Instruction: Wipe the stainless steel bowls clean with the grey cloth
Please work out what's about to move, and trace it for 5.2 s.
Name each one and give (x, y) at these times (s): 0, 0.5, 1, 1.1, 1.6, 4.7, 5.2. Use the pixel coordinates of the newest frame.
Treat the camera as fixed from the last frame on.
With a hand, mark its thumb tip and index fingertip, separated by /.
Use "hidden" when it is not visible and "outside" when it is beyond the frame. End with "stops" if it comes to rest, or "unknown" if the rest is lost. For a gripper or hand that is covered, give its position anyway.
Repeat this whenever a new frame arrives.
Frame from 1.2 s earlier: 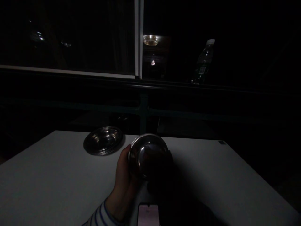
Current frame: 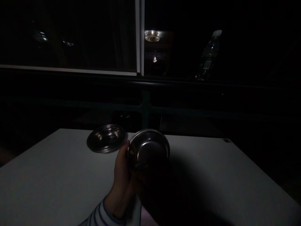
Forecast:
small stainless steel bowl: (149, 153) (147, 153) (147, 153) (151, 154) (153, 155) (149, 159) (152, 159)
grey cloth: hidden hidden hidden hidden hidden (156, 148) (144, 154)
left hand: (134, 142)/(138, 143) (133, 142)/(137, 144) (133, 142)/(137, 143) (133, 142)/(138, 144) (136, 143)/(141, 143) (138, 144)/(141, 146) (140, 149)/(144, 147)
right hand: (137, 201)/(131, 186) (137, 204)/(133, 187) (142, 199)/(136, 184) (142, 199)/(137, 184) (143, 197)/(137, 182) (153, 166)/(152, 149) (148, 167)/(144, 152)

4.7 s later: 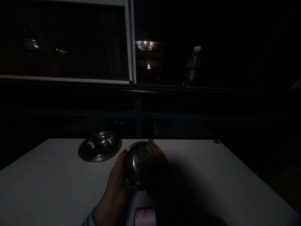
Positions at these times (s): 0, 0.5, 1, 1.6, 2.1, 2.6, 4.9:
small stainless steel bowl: (141, 165) (145, 165) (144, 166) (142, 166) (142, 166) (146, 171) hidden
grey cloth: (148, 154) (137, 161) (143, 158) (142, 156) (139, 159) (144, 161) (141, 159)
right hand: (145, 172)/(144, 155) (140, 174)/(136, 158) (141, 175)/(139, 158) (138, 177)/(133, 165) (134, 184)/(128, 173) (145, 175)/(142, 158) (141, 171)/(137, 161)

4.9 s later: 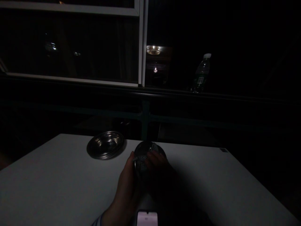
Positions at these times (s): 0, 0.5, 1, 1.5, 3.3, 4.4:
small stainless steel bowl: hidden (156, 171) (148, 166) (142, 164) (149, 177) (149, 174)
grey cloth: (147, 159) (156, 160) (144, 157) (152, 155) (153, 156) (156, 151)
right hand: (146, 172)/(143, 162) (158, 163)/(156, 149) (142, 177)/(138, 165) (147, 176)/(148, 158) (149, 172)/(148, 159) (156, 167)/(155, 149)

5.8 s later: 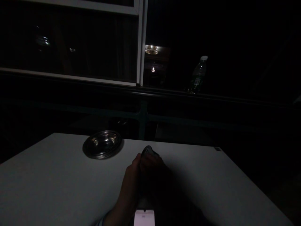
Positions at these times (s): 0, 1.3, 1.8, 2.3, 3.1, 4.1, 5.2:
small stainless steel bowl: (148, 171) (148, 168) (147, 176) (138, 161) hidden (143, 163) (143, 168)
grey cloth: (149, 153) (155, 148) (150, 152) (155, 148) (151, 152) hidden (181, 179)
left hand: (140, 157)/(145, 156) (139, 152)/(143, 160) (140, 152)/(146, 165) (127, 144)/(134, 144) unknown
right hand: (142, 176)/(137, 165) (153, 165)/(154, 148) (146, 173)/(143, 161) (142, 169)/(150, 150) (145, 173)/(144, 159) (159, 161)/(158, 145) (188, 182)/(183, 171)

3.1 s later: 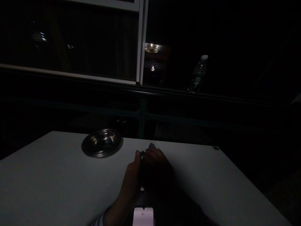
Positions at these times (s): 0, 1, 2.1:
grey cloth: (150, 151) hidden (180, 177)
right hand: (144, 171)/(143, 157) (158, 159)/(157, 144) (186, 180)/(182, 169)

